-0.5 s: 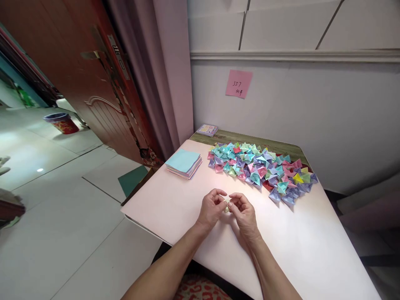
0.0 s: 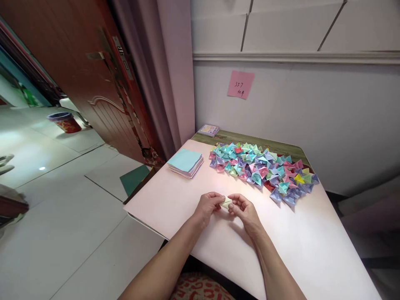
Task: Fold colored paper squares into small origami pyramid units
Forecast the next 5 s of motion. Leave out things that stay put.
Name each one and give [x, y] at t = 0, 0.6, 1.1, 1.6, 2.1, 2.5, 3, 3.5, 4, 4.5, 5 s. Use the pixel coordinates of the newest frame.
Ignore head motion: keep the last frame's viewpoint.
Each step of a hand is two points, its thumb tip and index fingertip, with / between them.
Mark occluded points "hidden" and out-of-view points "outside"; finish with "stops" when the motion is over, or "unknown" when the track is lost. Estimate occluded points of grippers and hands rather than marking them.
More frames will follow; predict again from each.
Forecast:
left hand: [227, 199]/[224, 201] [229, 203]/[225, 203] [228, 200]/[223, 194] [232, 199]/[228, 208] [230, 210]/[225, 195] [216, 195]/[222, 190] [228, 201]/[230, 203] [222, 201]/[225, 201] [231, 205]/[230, 204] [227, 205]/[228, 206] [225, 204]/[229, 205]
right hand: [229, 205]/[229, 200] [230, 206]/[230, 204] [231, 203]/[228, 202] [233, 201]/[232, 204] [232, 202]/[233, 195] [240, 198]/[239, 199] [232, 200]/[232, 200] [235, 202]/[236, 206] [234, 203]/[233, 205] [239, 207]/[238, 207] [240, 209]/[235, 210]

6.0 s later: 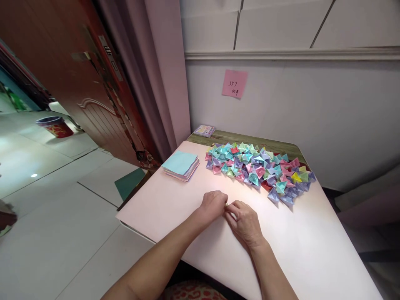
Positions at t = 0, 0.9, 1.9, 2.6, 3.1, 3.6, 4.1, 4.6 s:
left hand: [222, 208]/[225, 208] [223, 208]/[224, 209] [222, 208]/[224, 208] [215, 197]/[218, 198] [221, 198]/[221, 202] [212, 194]/[216, 196] [213, 195]/[217, 198] [214, 197]/[218, 200]
right hand: [226, 211]/[227, 213] [229, 211]/[227, 212] [229, 209]/[230, 213] [238, 202]/[237, 203] [234, 208]/[231, 205] [235, 210]/[231, 209] [237, 207]/[234, 206] [238, 205]/[234, 204]

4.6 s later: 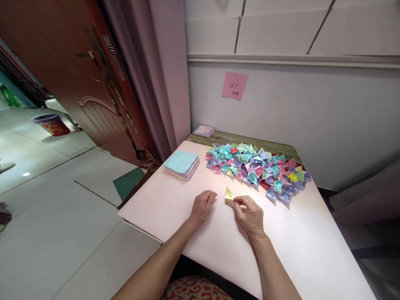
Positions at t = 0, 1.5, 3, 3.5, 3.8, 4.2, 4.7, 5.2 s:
pale yellow origami piece: [229, 197] [275, 166] stops
light blue paper square: [181, 161] [181, 161] hidden [185, 154] [226, 189] [225, 194] [225, 193] [229, 184]
left hand: [214, 195]/[218, 198] [187, 171]/[186, 169] unknown
right hand: [237, 202]/[234, 202] [253, 188]/[252, 189] [251, 188]/[250, 190] [250, 189]/[250, 187] [242, 197]/[247, 178] [236, 199]/[234, 195] [233, 195]/[239, 183] [236, 187]/[238, 192]

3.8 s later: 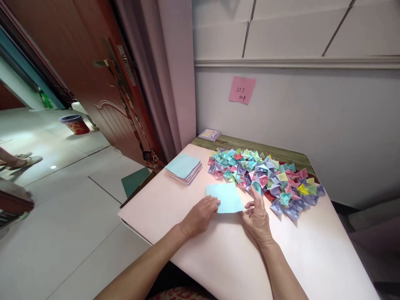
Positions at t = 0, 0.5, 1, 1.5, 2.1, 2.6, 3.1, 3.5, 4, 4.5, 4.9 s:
light blue paper square: [225, 198] [225, 204] [225, 203] [230, 193] [221, 195] [227, 201] [228, 195] [228, 196] [227, 198] [231, 213] [232, 210]
left hand: [214, 212]/[220, 215] [212, 203]/[212, 193] [225, 220]/[230, 215] [220, 206]/[219, 206] [221, 195]/[220, 198] [227, 200]/[227, 201] [233, 201]/[232, 202] [235, 206]/[232, 205] [228, 203]/[225, 204] [229, 212]/[228, 206] [230, 213]/[233, 203]
right hand: [243, 209]/[249, 188] [237, 210]/[235, 205] [234, 205]/[241, 193] [237, 197]/[239, 202] [238, 208]/[239, 190] [241, 214]/[238, 207] [239, 205]/[241, 207] [238, 205]/[240, 198] [233, 210]/[233, 213] [240, 205]/[241, 199] [236, 211]/[238, 198]

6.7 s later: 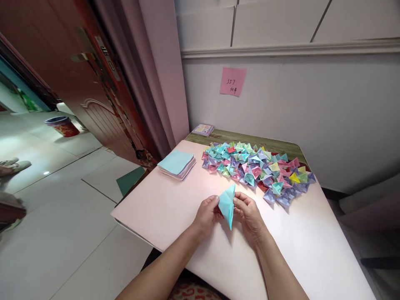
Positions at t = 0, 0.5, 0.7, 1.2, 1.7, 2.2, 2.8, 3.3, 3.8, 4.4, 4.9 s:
light blue paper square: [227, 205] [229, 209] [225, 213] [221, 210] [220, 205] [218, 202] [220, 201] [220, 203] [220, 202] [223, 195] [217, 200]
left hand: [222, 196]/[222, 204] [224, 198]/[222, 208] [224, 197]/[223, 207] [220, 197]/[219, 193] [220, 200]/[223, 197] [210, 204]/[216, 200] [212, 202]/[216, 204] [212, 197]/[211, 200] [215, 197]/[214, 196] [216, 193]/[217, 195] [212, 201]/[213, 204]
right hand: [232, 198]/[230, 198] [226, 207]/[228, 200] [228, 207]/[225, 204] [223, 203]/[225, 203] [231, 206]/[226, 199] [226, 204]/[222, 200] [228, 204]/[223, 202] [225, 196]/[229, 202] [225, 198]/[230, 199] [229, 195]/[229, 198] [224, 200]/[224, 202]

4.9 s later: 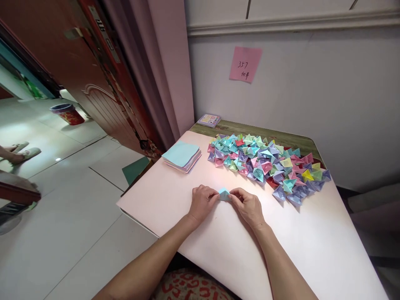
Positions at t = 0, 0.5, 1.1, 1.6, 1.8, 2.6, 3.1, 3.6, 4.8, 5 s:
light blue paper square: [224, 195] [223, 192] [222, 193] [221, 194] [221, 194] [234, 179] [236, 188] [242, 189] [225, 187] [228, 186]
left hand: [219, 196]/[219, 198] [222, 201]/[227, 201] [221, 211]/[228, 200] [222, 213]/[227, 207] [221, 213]/[227, 208] [234, 179]/[232, 183] [238, 183]/[234, 192] [247, 192]/[241, 192] [225, 188]/[228, 188] [224, 189]/[231, 184]
right hand: [231, 195]/[230, 197] [229, 195]/[223, 192] [229, 195]/[226, 189] [223, 195]/[229, 197] [223, 195]/[228, 194] [250, 178]/[243, 181] [242, 181]/[240, 184] [243, 181]/[240, 186] [231, 191]/[231, 188] [234, 192]/[231, 186]

